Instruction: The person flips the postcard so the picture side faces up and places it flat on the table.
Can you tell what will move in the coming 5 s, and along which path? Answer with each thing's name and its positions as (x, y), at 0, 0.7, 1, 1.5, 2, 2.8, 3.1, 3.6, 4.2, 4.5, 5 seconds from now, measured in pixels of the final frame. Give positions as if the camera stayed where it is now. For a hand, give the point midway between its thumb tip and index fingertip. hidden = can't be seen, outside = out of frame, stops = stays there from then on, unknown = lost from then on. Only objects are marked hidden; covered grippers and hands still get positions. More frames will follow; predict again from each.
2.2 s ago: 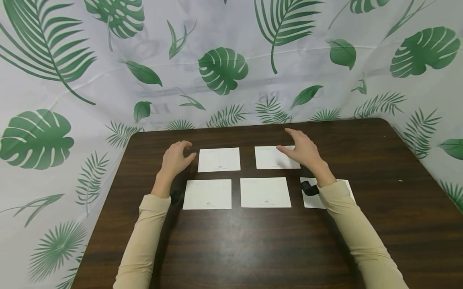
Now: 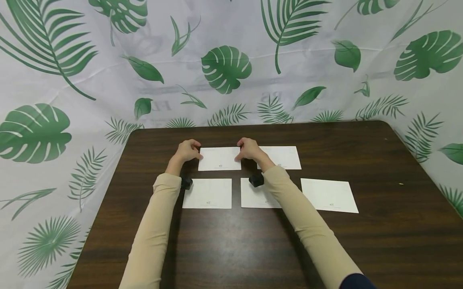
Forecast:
pink and white postcard with red text: (219, 159) (220, 159) (220, 158) (220, 158) (220, 156) (218, 148) (218, 145) (218, 148) (219, 155) stops
left hand: (203, 152) (205, 153) (205, 153) (205, 153) (204, 155) (200, 147) (199, 143) (200, 148) (204, 157) stops

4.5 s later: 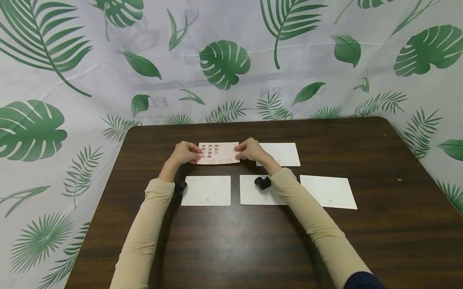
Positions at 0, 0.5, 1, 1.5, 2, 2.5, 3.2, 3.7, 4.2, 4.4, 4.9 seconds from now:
left hand: (204, 156) (203, 157) (202, 159) (204, 157) (221, 149) (242, 146) (261, 146) stops
right hand: (237, 154) (236, 155) (237, 156) (238, 153) (251, 145) (268, 145) (287, 146) (293, 146) (296, 148) stops

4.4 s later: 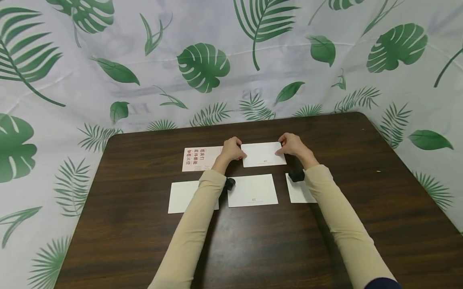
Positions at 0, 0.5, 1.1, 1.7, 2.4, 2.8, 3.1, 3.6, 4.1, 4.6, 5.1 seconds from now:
red and white postcard: (263, 154) (263, 154) (263, 153) (263, 144) (262, 149) (262, 151) (262, 154) stops
left hand: (246, 150) (245, 149) (245, 153) (246, 146) (245, 149) (245, 152) (245, 154) (244, 158) (245, 157) (231, 152) (209, 158)
right hand: (280, 148) (281, 148) (283, 151) (284, 145) (282, 146) (281, 149) (280, 151) (279, 152) (279, 152) (268, 149) (248, 154)

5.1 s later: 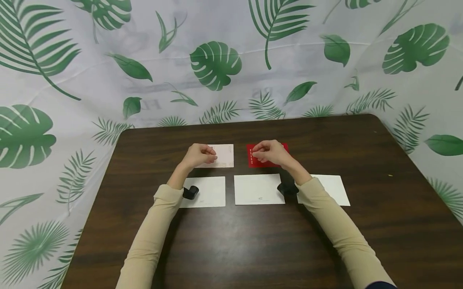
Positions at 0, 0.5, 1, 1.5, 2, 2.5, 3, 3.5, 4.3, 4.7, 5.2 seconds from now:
blue and white postcard with large characters: (202, 192) (202, 192) (202, 192) (202, 192) (201, 192) (201, 192) (201, 192) (199, 190) (199, 173) (199, 179) (199, 184)
left hand: (218, 156) (201, 164) (187, 174) (184, 182) (183, 183) (183, 184) (182, 184) (181, 184) (177, 177) (179, 183) (180, 189)
right hand: (256, 153) (236, 164) (226, 173) (223, 181) (224, 184) (224, 185) (224, 184) (226, 186) (225, 173) (225, 178) (223, 187)

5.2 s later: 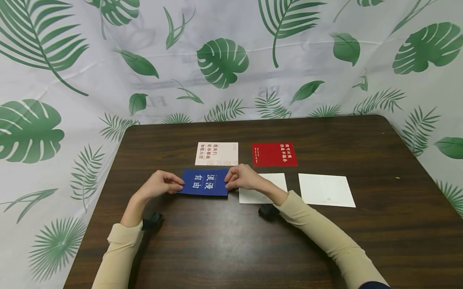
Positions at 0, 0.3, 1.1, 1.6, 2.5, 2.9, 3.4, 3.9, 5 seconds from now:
left hand: (185, 186) (185, 188) (188, 185) (188, 186) (207, 178) (228, 178) (245, 178) (248, 180) (244, 183)
right hand: (228, 186) (228, 187) (226, 189) (226, 190) (238, 177) (251, 175) (268, 175) (278, 177) (282, 178)

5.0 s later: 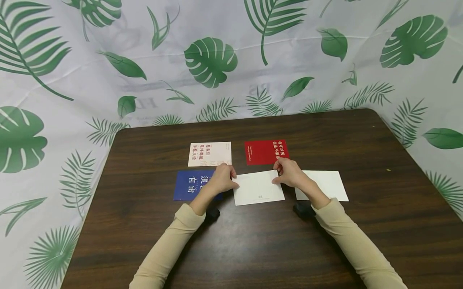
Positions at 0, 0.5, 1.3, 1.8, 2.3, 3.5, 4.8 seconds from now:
blue and white postcard with small characters: (258, 187) (258, 187) (256, 178) (256, 174) (255, 179) (256, 183) (257, 185)
left hand: (238, 183) (238, 180) (237, 173) (235, 175) (234, 182) (238, 189) (278, 179)
right hand: (275, 176) (275, 176) (279, 172) (280, 172) (279, 182) (275, 187) (301, 176)

